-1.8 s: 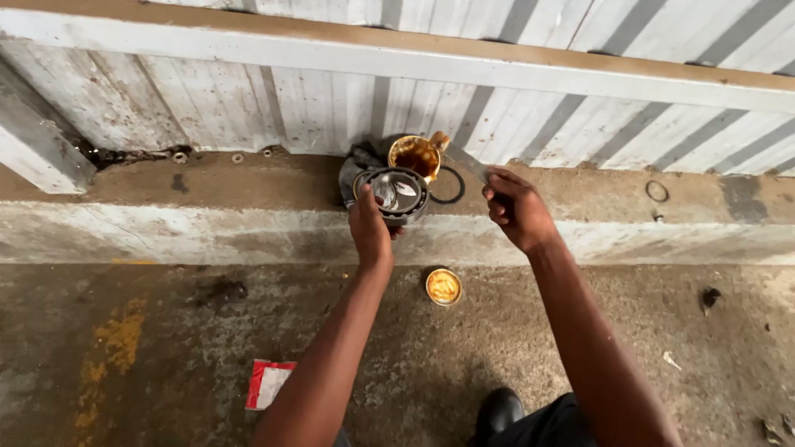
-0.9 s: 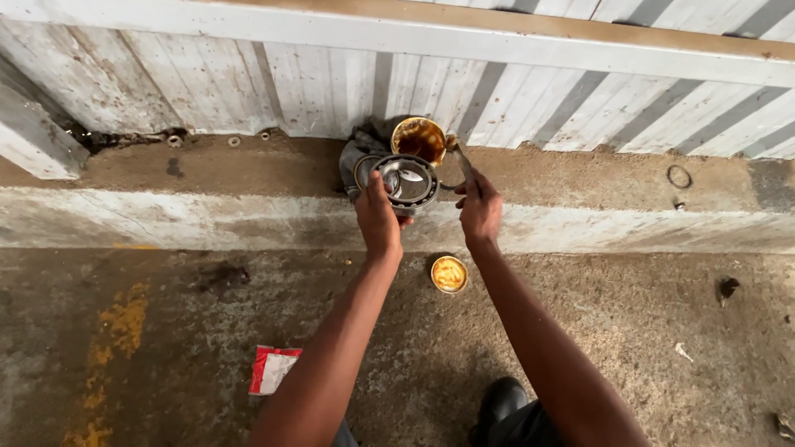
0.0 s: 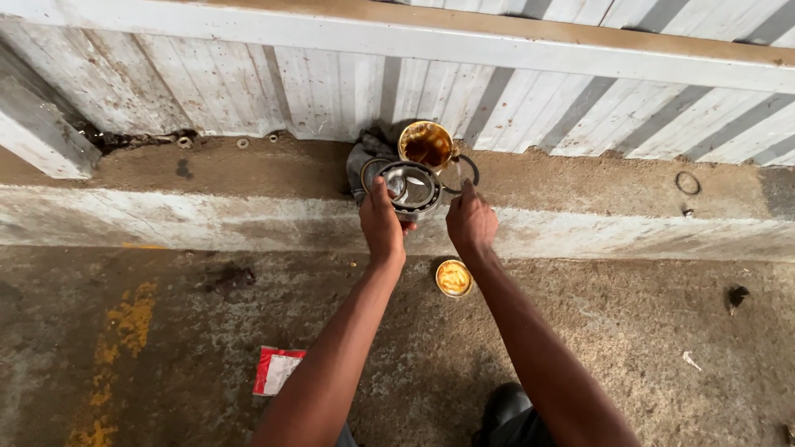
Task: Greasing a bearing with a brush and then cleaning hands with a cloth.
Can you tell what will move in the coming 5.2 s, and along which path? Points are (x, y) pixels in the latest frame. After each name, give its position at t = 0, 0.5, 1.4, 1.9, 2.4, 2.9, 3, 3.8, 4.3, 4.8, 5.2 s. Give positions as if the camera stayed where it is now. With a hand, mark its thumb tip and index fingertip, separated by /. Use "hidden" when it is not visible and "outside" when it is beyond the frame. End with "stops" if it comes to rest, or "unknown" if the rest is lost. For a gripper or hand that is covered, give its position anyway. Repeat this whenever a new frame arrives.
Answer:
steel ball bearing: (407, 187) (410, 188) (412, 182) (407, 184) (400, 185) (428, 189) (435, 192) (468, 193) (477, 190) (454, 202) (461, 175)
flat metal spatula: (465, 185) (499, 178) (489, 204) (471, 195) (468, 197) (509, 193) (509, 195) (503, 206) (509, 213) (517, 225) (554, 170)
left hand: (376, 179)/(395, 196) (376, 179)/(393, 194) (372, 184)/(396, 192) (385, 187)/(391, 177) (375, 188)/(386, 181) (397, 192)/(412, 183) (404, 194)/(419, 185) (465, 212)/(458, 194) (441, 208)/(460, 179) (388, 207)/(441, 177) (399, 165)/(450, 137)
right hand: (461, 197)/(466, 184) (504, 192)/(498, 180) (491, 217)/(482, 218) (470, 207)/(465, 183) (485, 211)/(465, 193) (510, 211)/(496, 194) (507, 210)/(493, 199) (498, 216)/(496, 218) (508, 218)/(504, 220) (524, 232)/(505, 223) (554, 186)/(544, 172)

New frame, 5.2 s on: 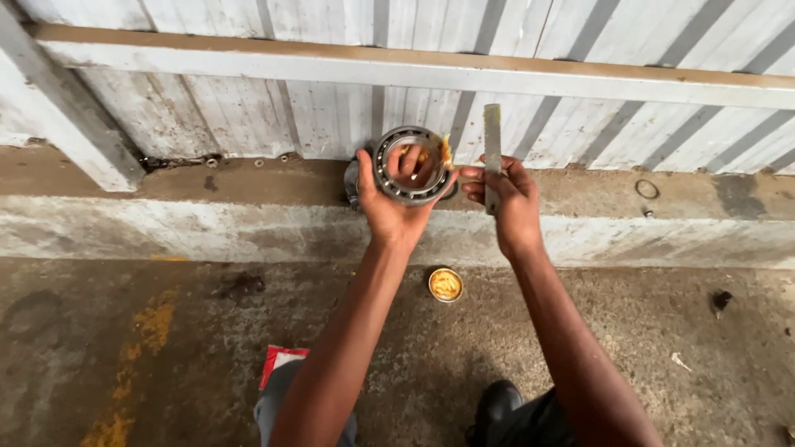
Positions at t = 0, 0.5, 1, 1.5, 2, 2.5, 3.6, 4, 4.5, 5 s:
steel ball bearing: (412, 165) (403, 180) (401, 184) (402, 178) (408, 180) (405, 180) (399, 180) (401, 182) (406, 184) (431, 205)
flat metal spatula: (492, 159) (481, 180) (472, 198) (510, 167) (512, 162) (485, 175) (457, 209) (487, 179) (492, 175) (502, 169)
left hand: (357, 156)/(403, 135) (369, 162)/(402, 154) (373, 166)/(396, 158) (366, 163)/(398, 157) (372, 163)/(411, 153) (368, 164)/(404, 156) (366, 165)/(393, 156) (368, 166)/(398, 157) (368, 170)/(398, 161) (402, 183)/(429, 181)
right hand: (493, 173)/(485, 162) (480, 186)/(473, 165) (473, 200)/(470, 184) (500, 165)/(483, 148) (516, 158)/(494, 154) (477, 175)/(469, 171) (443, 205)/(436, 194) (485, 183)/(473, 177) (494, 174)/(489, 172) (493, 170)/(489, 163)

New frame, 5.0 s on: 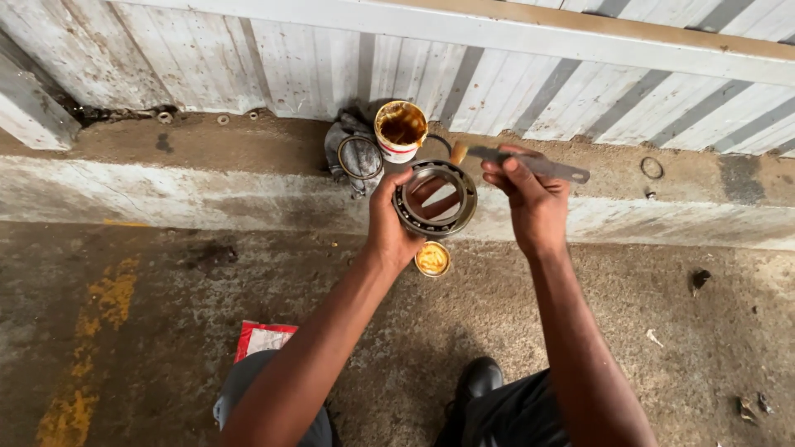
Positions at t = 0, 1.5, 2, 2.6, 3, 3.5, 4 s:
steel ball bearing: (435, 199) (418, 199) (417, 192) (414, 185) (405, 176) (411, 180) (437, 190)
flat metal spatula: (520, 163) (533, 177) (483, 197) (495, 202) (507, 193) (479, 211) (510, 183)
left hand: (403, 172)/(433, 170) (397, 164)/(408, 166) (391, 159)/(401, 161) (386, 154)/(398, 152) (373, 152)/(384, 145) (385, 156)/(394, 152) (402, 171)/(418, 159)
right hand: (511, 163)/(505, 154) (514, 185)/(507, 175) (477, 205)/(469, 197) (484, 199)/(474, 193) (492, 196)/(483, 200) (466, 211)/(461, 205) (503, 177)/(495, 174)

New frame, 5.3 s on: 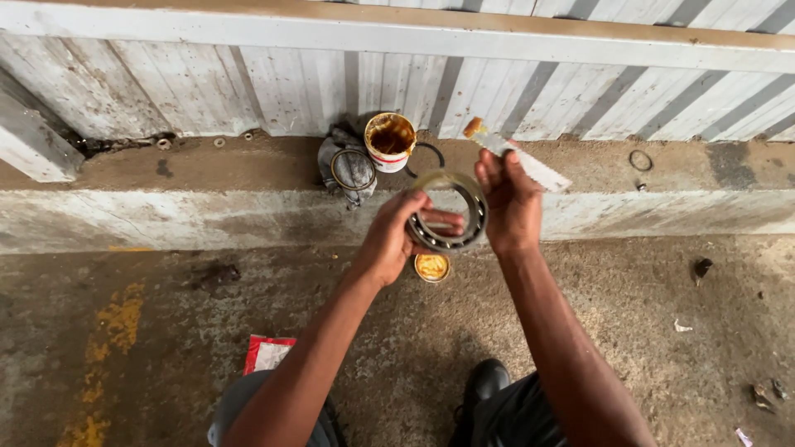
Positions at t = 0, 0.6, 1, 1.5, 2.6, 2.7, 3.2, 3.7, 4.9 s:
steel ball bearing: (446, 211) (405, 179) (386, 172) (409, 186) (403, 179) (409, 181) (388, 172) (385, 172) (411, 184)
flat metal spatula: (518, 156) (470, 196) (460, 209) (488, 200) (482, 186) (484, 186) (470, 211) (454, 215) (459, 207)
left hand: (424, 193)/(439, 202) (375, 167)/(386, 171) (357, 165)/(370, 167) (384, 169)/(395, 179) (377, 165)/(392, 166) (385, 169)/(398, 173) (362, 165)/(378, 162) (351, 166)/(373, 166) (404, 181)/(403, 177)
right hand: (511, 156)/(504, 156) (462, 194)/(453, 177) (444, 210)/(437, 204) (468, 198)/(461, 191) (467, 186)/(462, 174) (469, 184)/(463, 171) (457, 210)/(450, 208) (449, 214)/(435, 199) (449, 208)/(444, 199)

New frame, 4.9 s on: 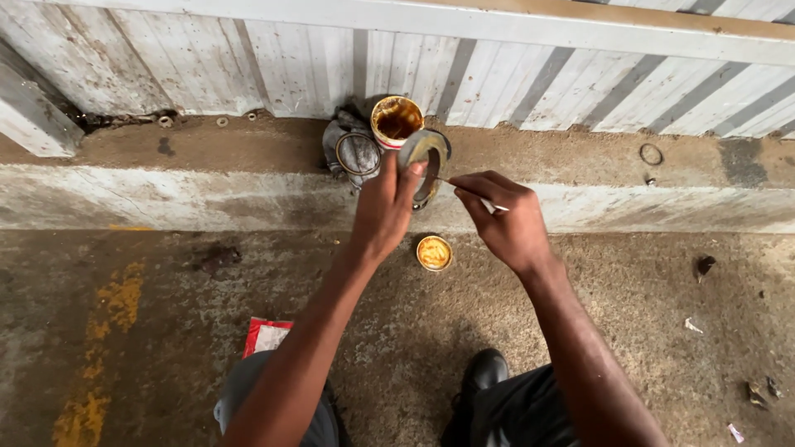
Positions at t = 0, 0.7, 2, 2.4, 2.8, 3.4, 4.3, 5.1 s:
steel ball bearing: (421, 169) (408, 160) (394, 155) (417, 160) (405, 155) (400, 154) (364, 161) (357, 161)
flat metal spatula: (471, 194) (509, 170) (468, 208) (529, 162) (487, 196) (460, 203) (491, 165) (403, 111)
left hand: (415, 165)/(413, 161) (385, 147)/(393, 139) (361, 146)/(381, 151) (382, 148)/(406, 155) (369, 144)/(390, 146) (377, 144)/(390, 138) (360, 154)/(359, 146) (362, 158)/(354, 149)
right hand: (460, 194)/(455, 186) (493, 173)/(485, 169) (459, 204)/(448, 193) (512, 160)/(510, 147) (473, 199)/(467, 191) (455, 200)/(446, 190) (483, 168)/(476, 165) (400, 108)/(403, 122)

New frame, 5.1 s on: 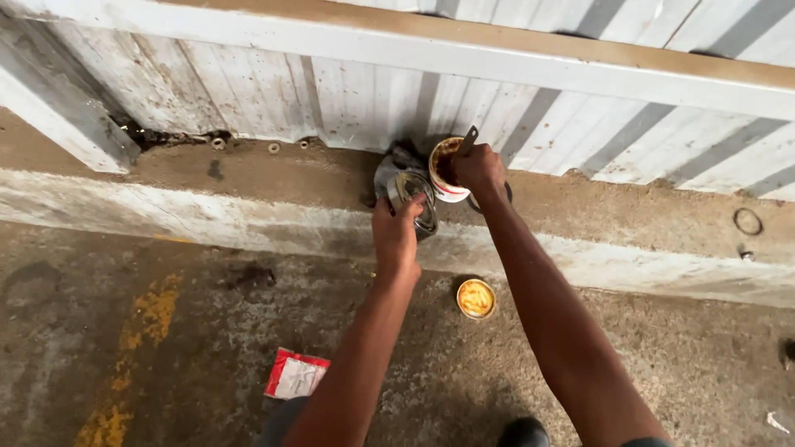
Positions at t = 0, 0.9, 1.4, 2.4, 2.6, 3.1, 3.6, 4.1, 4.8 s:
steel ball bearing: (414, 204) (413, 205) (410, 197) (448, 200) (445, 199) (452, 192) (434, 194) (409, 198) (414, 196)
flat metal spatula: (462, 149) (457, 153) (493, 147) (535, 238) (516, 254) (554, 226) (552, 210) (467, 153) (519, 154)
left hand: (420, 202)/(411, 190) (423, 198)/(407, 196) (416, 203)/(408, 189) (419, 193)/(434, 194) (418, 191)/(430, 191) (438, 189)/(439, 176) (430, 191)/(424, 180) (395, 195)/(390, 187) (401, 193)/(399, 184)
right hand: (460, 146)/(461, 159) (454, 163)/(466, 159) (495, 148)/(491, 155) (525, 234)/(517, 228) (506, 244)/(499, 238) (539, 225)/(534, 214) (543, 214)/(530, 216) (463, 160)/(465, 151) (518, 159)/(510, 158)

